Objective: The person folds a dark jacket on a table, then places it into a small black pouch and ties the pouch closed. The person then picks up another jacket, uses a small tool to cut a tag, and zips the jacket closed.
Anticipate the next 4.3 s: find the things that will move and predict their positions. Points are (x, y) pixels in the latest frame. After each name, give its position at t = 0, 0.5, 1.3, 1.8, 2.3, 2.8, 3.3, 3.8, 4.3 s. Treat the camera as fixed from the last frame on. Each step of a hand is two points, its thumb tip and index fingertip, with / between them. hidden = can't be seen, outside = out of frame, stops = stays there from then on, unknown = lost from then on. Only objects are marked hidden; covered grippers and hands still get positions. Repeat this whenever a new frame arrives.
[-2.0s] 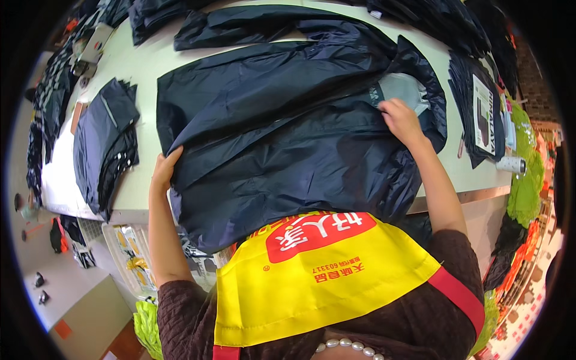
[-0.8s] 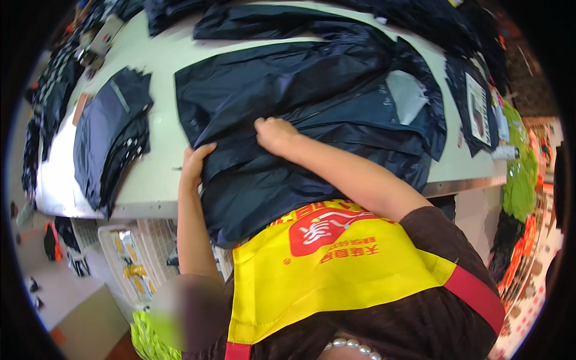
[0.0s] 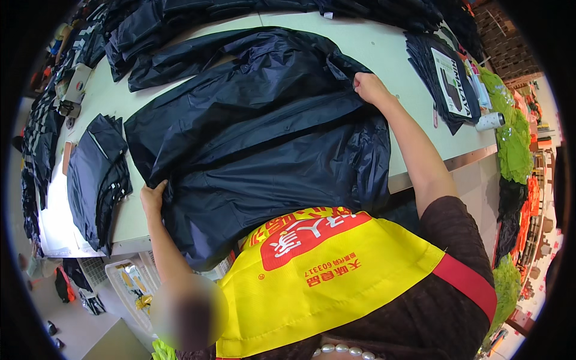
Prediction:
dark navy jacket: (265, 139) (267, 139) (279, 114) (278, 121) (269, 128) (249, 134) (239, 135) (233, 140) (227, 136)
left hand: (164, 181)/(157, 182) (198, 147)/(181, 144) (295, 136)/(289, 107) (284, 103)/(282, 100) (285, 105)/(279, 105) (226, 111)/(221, 114) (117, 125)/(117, 125) (162, 173)/(159, 166) (157, 174)/(156, 174)
right hand: (358, 87)/(358, 84) (320, 87)/(318, 86) (354, 85)/(346, 79) (343, 85)/(345, 83) (345, 84)/(350, 85) (274, 122)/(268, 103) (257, 129)/(255, 103) (224, 133)/(220, 126) (230, 132)/(229, 128)

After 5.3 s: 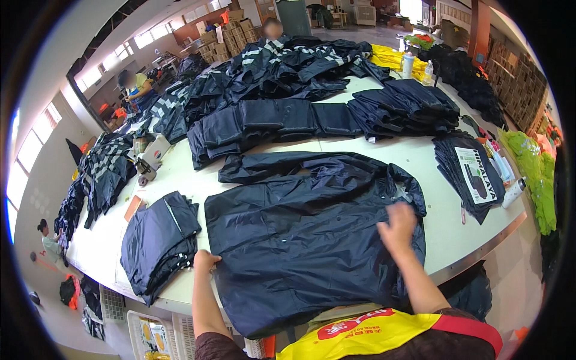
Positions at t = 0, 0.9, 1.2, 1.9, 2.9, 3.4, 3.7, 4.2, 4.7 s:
dark navy jacket: (311, 234) (297, 277) (260, 317) (316, 241) (328, 242) (330, 235) stops
left hand: (220, 257)/(212, 257) (265, 335)/(265, 326) outside (259, 49)/(257, 34) (255, 272)/(241, 263) (239, 267)/(234, 274) (281, 268)/(270, 252) (275, 215)/(269, 200) (269, 248)/(260, 231)
right hand: (382, 227)/(393, 210) (373, 219)/(358, 194) (333, 268)/(315, 261) (436, 254)/(416, 256) (438, 303)/(447, 281) (423, 194)/(433, 189) (405, 219)/(412, 201) (373, 197)/(378, 179) (395, 213)/(406, 196)

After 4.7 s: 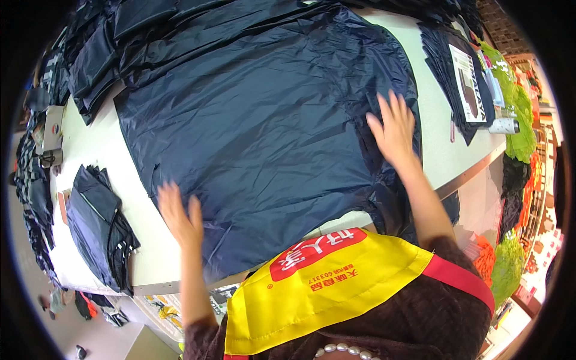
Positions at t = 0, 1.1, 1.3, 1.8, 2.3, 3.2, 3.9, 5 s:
dark navy jacket: (265, 130) (273, 167) (267, 144) (259, 149) (263, 152) (261, 154) (271, 167) (275, 176)
left hand: (198, 201)/(177, 184) (357, 214)/(366, 188) (305, 233)/(305, 214) (171, 187)/(162, 181) (179, 261)/(185, 257) (162, 209)/(154, 197) (168, 256)/(159, 247) (187, 288)/(189, 273)
right hand: (367, 120)/(382, 96) (397, 223)/(420, 213) (358, 195)/(358, 176) (353, 208)/(347, 191) (361, 215)/(360, 197) (350, 185)/(349, 162) (338, 230)/(325, 203) (388, 182)/(387, 178)

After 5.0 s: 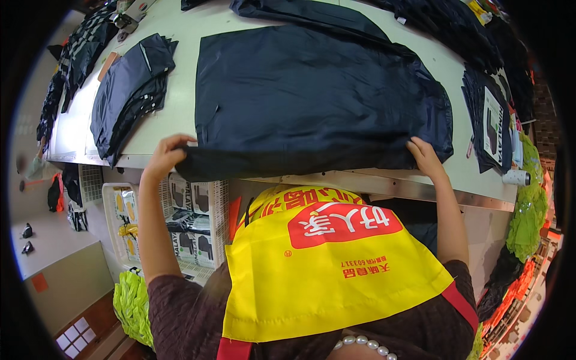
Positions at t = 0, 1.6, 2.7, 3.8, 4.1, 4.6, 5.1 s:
dark navy jacket: (315, 103) (314, 86) (301, 97) (304, 129) (294, 123) (315, 99) (315, 99)
left hand: (184, 156)/(196, 143) (188, 27)/(187, 26) (206, 53)/(207, 45) (189, 148)/(189, 141) (175, 159)/(181, 143) (234, 125)/(223, 104) (210, 129)/(200, 118)
right hand: (406, 146)/(406, 147) (419, 82)/(415, 75) (355, 58)/(367, 38) (404, 152)/(398, 144) (384, 161)/(378, 139) (355, 147)/(355, 119) (355, 1)/outside

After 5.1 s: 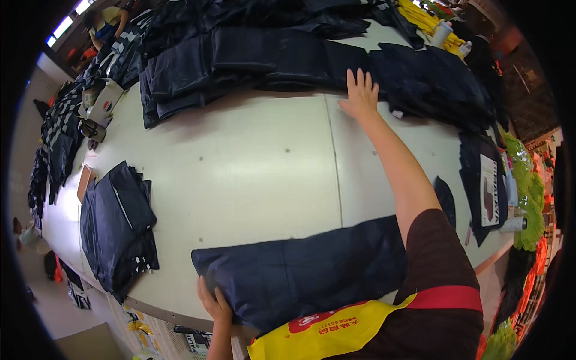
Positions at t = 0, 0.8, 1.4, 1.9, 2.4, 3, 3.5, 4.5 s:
dark navy jacket: (315, 270) (315, 270) (332, 276) (362, 266) (358, 276) (353, 276) (353, 276) (401, 237)
folded dark navy trousers: (347, 65) (357, 151) (351, 172) (351, 172) (345, 161) (333, 195) (311, 273) (322, 278)
left hand: (216, 289)/(202, 277) (216, 283)/(202, 272) (226, 295)/(222, 283) (290, 272)/(285, 264) (312, 308)/(292, 281) (298, 306)/(303, 290) (313, 330)/(312, 319) (324, 309)/(325, 282)
right hand: (346, 96)/(350, 70) (369, 195)/(360, 176) (275, 306)/(263, 286) (302, 302)/(297, 292) (366, 176)/(370, 179) (379, 190)/(369, 180) (354, 269)/(352, 257) (458, 232)/(461, 228)

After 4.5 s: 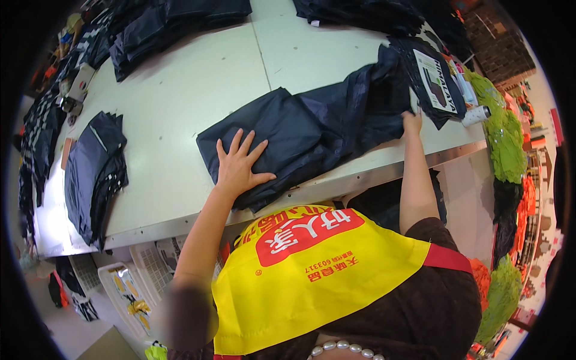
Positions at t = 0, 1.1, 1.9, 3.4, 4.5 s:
dark navy jacket: (347, 121) (325, 120) (271, 137) (280, 141) (314, 96)
left hand: (272, 176)/(263, 142) (264, 196)/(265, 162) (253, 221)/(254, 208) (263, 176)/(278, 155) (162, 123)/(162, 110)
right hand: (404, 110)/(409, 109) (396, 97)/(390, 98) (242, 201)/(230, 159) (293, 112)/(308, 104) (326, 111)/(321, 77)

